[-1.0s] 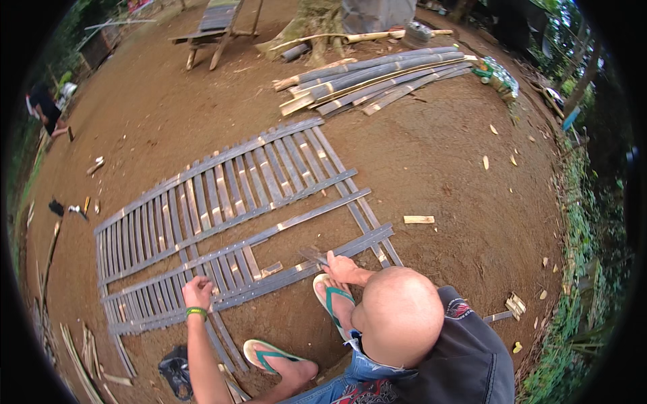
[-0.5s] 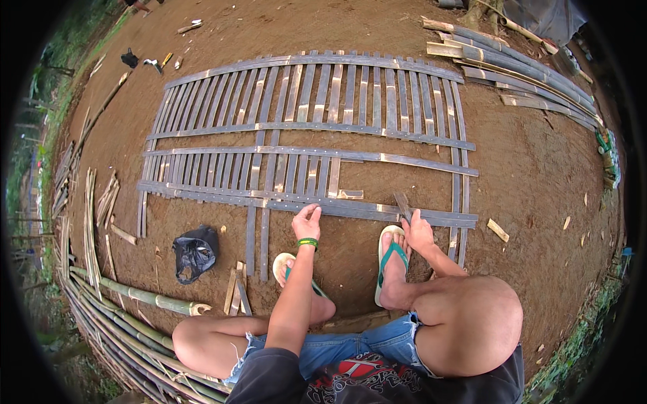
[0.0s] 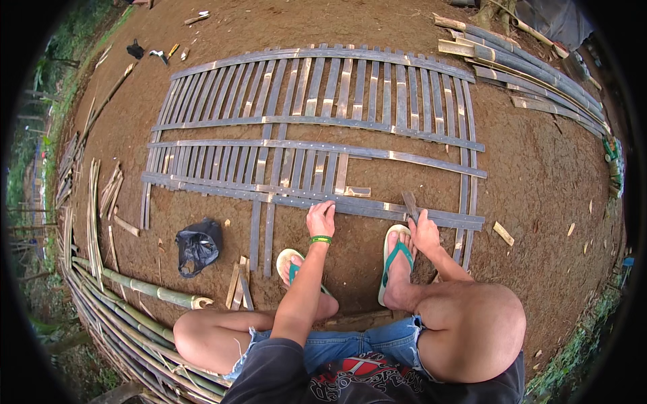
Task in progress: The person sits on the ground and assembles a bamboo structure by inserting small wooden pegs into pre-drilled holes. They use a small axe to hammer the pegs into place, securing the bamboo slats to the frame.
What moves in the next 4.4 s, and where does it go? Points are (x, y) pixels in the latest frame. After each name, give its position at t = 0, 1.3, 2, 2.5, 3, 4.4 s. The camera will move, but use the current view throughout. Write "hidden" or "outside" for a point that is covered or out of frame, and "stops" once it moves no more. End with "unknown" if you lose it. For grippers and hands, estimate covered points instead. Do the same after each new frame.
small axe: hidden (415, 210) (533, 161) (418, 221) (407, 217) (388, 224)

